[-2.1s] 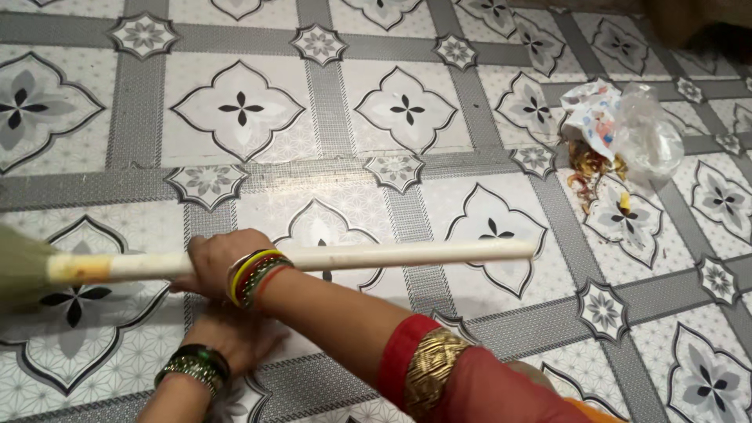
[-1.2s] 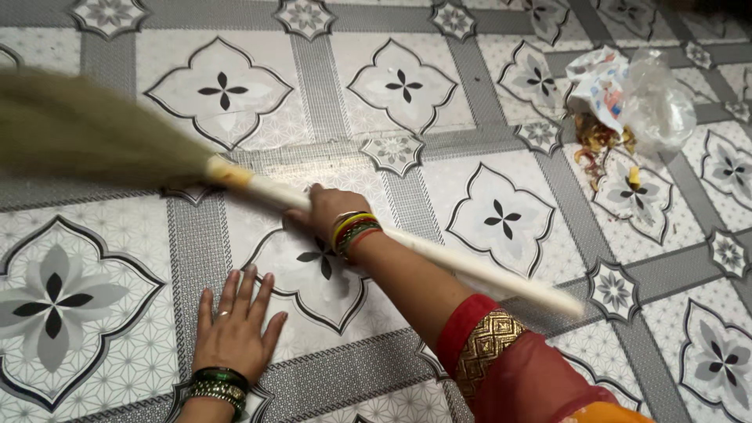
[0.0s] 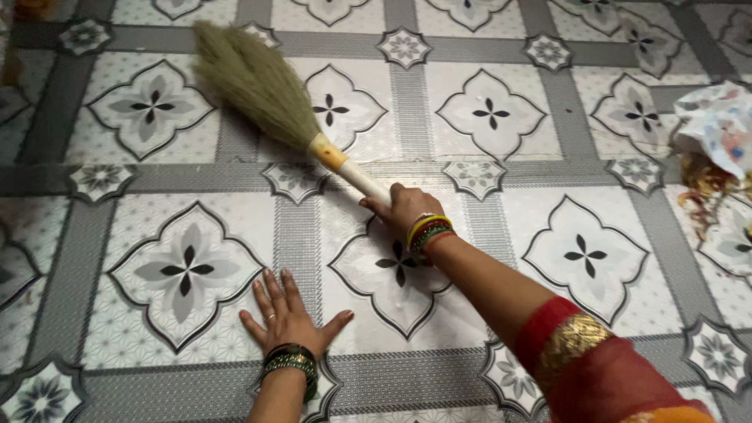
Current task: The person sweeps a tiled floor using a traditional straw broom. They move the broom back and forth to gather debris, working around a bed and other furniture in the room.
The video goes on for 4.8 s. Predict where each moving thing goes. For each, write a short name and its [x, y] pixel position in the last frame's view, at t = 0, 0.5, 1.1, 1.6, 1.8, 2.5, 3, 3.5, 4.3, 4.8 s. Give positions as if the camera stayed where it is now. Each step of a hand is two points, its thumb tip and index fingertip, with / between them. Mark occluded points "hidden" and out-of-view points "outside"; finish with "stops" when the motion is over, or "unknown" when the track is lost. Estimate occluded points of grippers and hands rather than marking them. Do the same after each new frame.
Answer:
straw broom with white handle: [348, 169] [214, 243] [216, 205] [240, 220] [246, 194] [309, 219] [408, 133] [409, 148] [311, 161] [299, 124]
left hand: [351, 320]/[282, 274] [328, 306]/[276, 258] [329, 305]/[244, 271] [329, 308]/[243, 278] [325, 310]/[241, 278] [311, 307]/[244, 277] [308, 271]/[269, 218] [343, 181]/[330, 107] [285, 131]/[266, 78] [258, 144]/[230, 101]
right hand: [361, 204]/[395, 206] [248, 257]/[283, 238] [241, 229]/[279, 216] [268, 243]/[301, 226] [270, 215]/[302, 207] [335, 240]/[366, 229] [418, 160]/[443, 174] [416, 169]/[433, 170] [315, 186]/[348, 181] [311, 146]/[345, 142]

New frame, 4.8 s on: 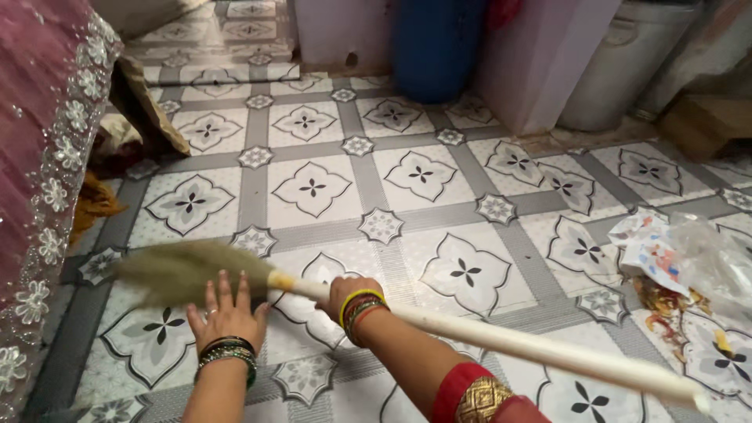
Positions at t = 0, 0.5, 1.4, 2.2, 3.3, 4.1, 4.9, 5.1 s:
straw broom with white handle: [300, 287] [262, 319] [312, 270] [317, 277] [263, 317] [317, 315] [338, 286] [331, 267]
left hand: [264, 307]/[241, 274] [241, 375]/[228, 338] [181, 380]/[176, 326] [191, 375]/[188, 317] [225, 372]/[236, 317] outside/[325, 369] outside/[322, 372] outside/[320, 375]
right hand: [311, 305]/[339, 295] [280, 340]/[313, 328] [313, 294]/[341, 299] [325, 303]/[352, 300] [280, 346]/[313, 335] [334, 337]/[360, 332] [348, 307]/[369, 311] [344, 294]/[362, 304]

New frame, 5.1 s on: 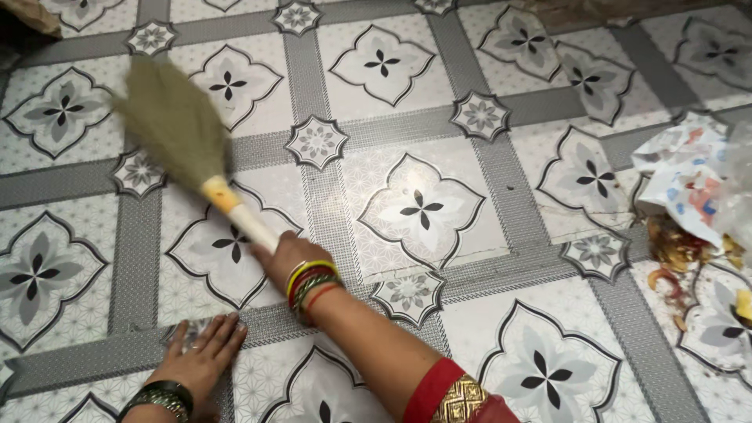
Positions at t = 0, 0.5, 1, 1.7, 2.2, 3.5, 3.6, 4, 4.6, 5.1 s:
straw broom with white handle: [237, 211] [233, 223] [218, 261] [171, 238] [150, 219] [122, 166] [127, 202] [192, 173] [202, 187] [116, 202]
left hand: [207, 418]/[237, 332] [227, 356]/[239, 320] [225, 378]/[247, 307] [194, 281]/[178, 253] [196, 248]/[186, 238] [170, 266]/[153, 247] [179, 267]/[153, 256] [204, 279]/[188, 248] [232, 278]/[207, 248] [175, 278]/[144, 264]
right hand: [253, 248]/[286, 253] [246, 249]/[276, 252] [243, 292]/[285, 280] [191, 276]/[223, 264] [199, 289]/[221, 295] [192, 268]/[195, 285] [194, 269]/[202, 280] [212, 281]/[202, 296] [245, 279]/[236, 300] [201, 271]/[196, 297]

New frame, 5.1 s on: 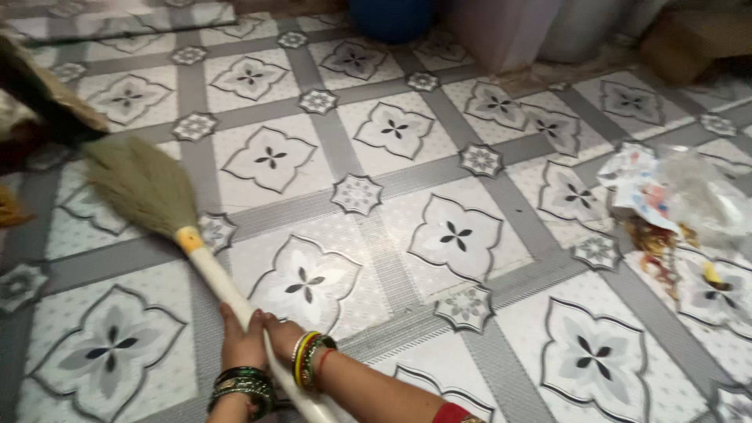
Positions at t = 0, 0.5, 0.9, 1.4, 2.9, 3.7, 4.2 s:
straw broom with white handle: [199, 255] [278, 200] [241, 238] [261, 215] [341, 214] [343, 180] [328, 137]
left hand: [259, 316]/[222, 311] [291, 298]/[267, 278] [283, 302]/[253, 292] [287, 315]/[264, 294] [358, 296]/[335, 271] [364, 258]/[337, 236] [334, 191]/[313, 186]
right hand: [273, 311]/[266, 339] [301, 299]/[281, 322] [296, 309]/[282, 343] [298, 321]/[287, 329] [364, 303]/[347, 320] [371, 260]/[353, 282] [336, 192]/[318, 203]

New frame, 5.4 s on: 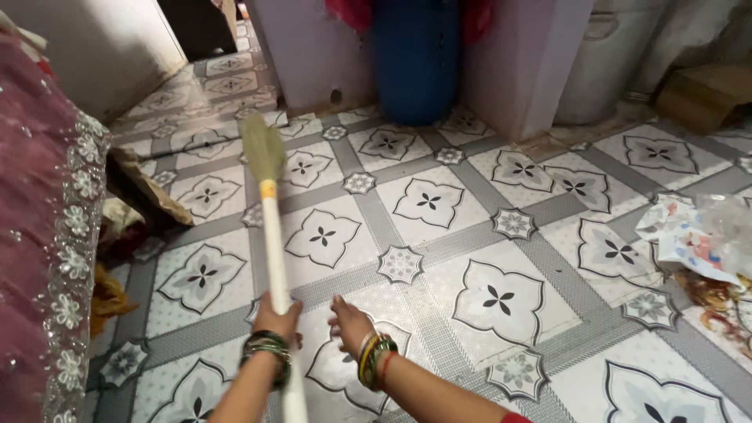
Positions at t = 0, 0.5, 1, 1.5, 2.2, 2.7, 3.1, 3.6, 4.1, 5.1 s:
straw broom with white handle: [269, 202] [292, 243] [204, 253] [278, 251] [205, 270] [290, 233] [276, 246] [254, 234] [286, 234] [364, 276]
left hand: [300, 309]/[281, 299] [262, 359]/[245, 321] [225, 351]/[194, 332] [247, 365]/[235, 326] [217, 362]/[195, 338] [268, 357]/[253, 312] [254, 369]/[242, 323] [243, 350]/[225, 330] [267, 344]/[258, 315] outside/[305, 373]
right hand: [338, 299]/[332, 310] [319, 284]/[310, 296] [315, 269]/[309, 282] [309, 271]/[298, 288] [319, 269]/[309, 285] [314, 270]/[303, 286] [317, 272]/[306, 289] [267, 324]/[260, 342] [286, 286]/[287, 304] [336, 323]/[356, 331]

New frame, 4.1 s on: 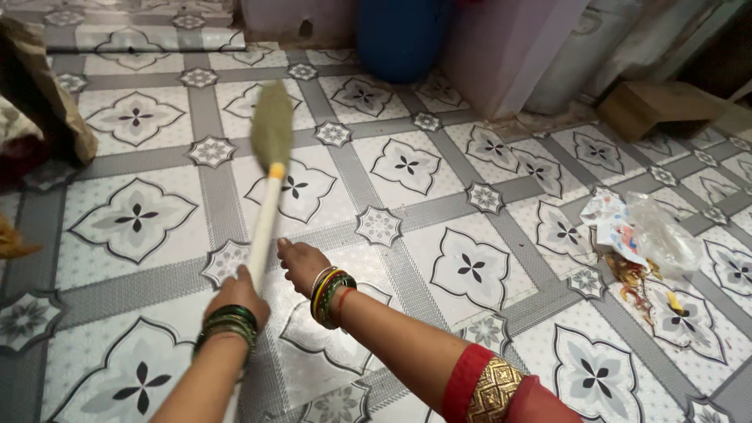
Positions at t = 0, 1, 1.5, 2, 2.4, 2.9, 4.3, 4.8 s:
straw broom with white handle: [274, 182] [353, 234] [282, 212] [347, 223] [250, 197] [334, 189] [292, 128] [171, 91]
left hand: [252, 301]/[238, 270] [297, 394]/[290, 330] [253, 390]/[230, 335] [299, 372]/[291, 312] [241, 372]/[207, 320] [293, 339]/[277, 285] [289, 181]/[298, 194] [223, 196]/[179, 170]
right hand: [281, 239]/[278, 259] [323, 279]/[339, 288] [266, 273]/[263, 285] [318, 280]/[311, 293] [251, 271]/[242, 290] [283, 248]/[292, 256] [298, 156]/[299, 170] [288, 183]/[297, 181]

